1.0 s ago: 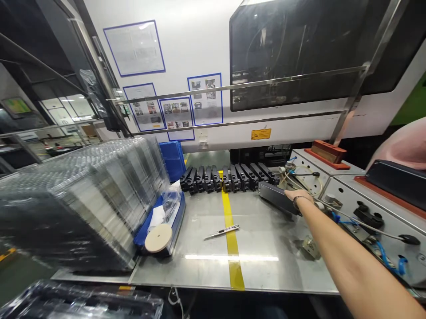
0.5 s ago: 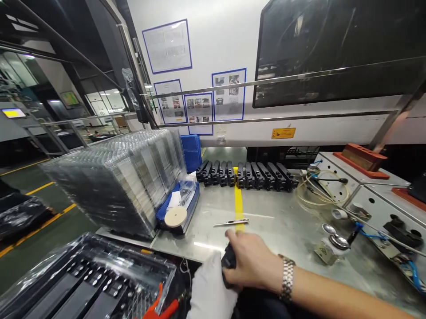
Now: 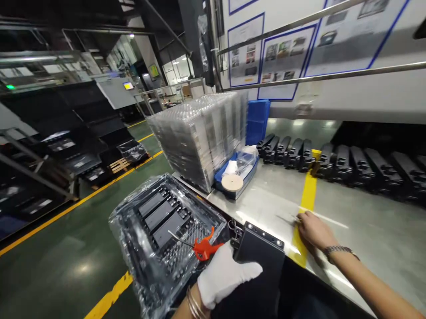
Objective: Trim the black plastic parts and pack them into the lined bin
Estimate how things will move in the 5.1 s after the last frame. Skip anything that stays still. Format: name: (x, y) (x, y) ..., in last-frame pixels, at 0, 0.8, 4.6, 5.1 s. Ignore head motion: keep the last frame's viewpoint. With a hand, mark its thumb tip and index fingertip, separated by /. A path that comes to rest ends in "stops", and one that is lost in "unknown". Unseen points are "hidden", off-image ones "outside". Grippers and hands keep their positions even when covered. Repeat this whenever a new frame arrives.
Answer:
black plastic part: (260, 270) (249, 264) outside (256, 307)
silver utility knife: (295, 224) (286, 280) (299, 316) (279, 287)
left hand: (260, 267)/(256, 248) (236, 235)/(248, 237) (233, 280)/(245, 268) unknown
right hand: (285, 215)/(291, 217) (306, 297)/(289, 276) outside/(300, 317) (297, 304)/(279, 286)

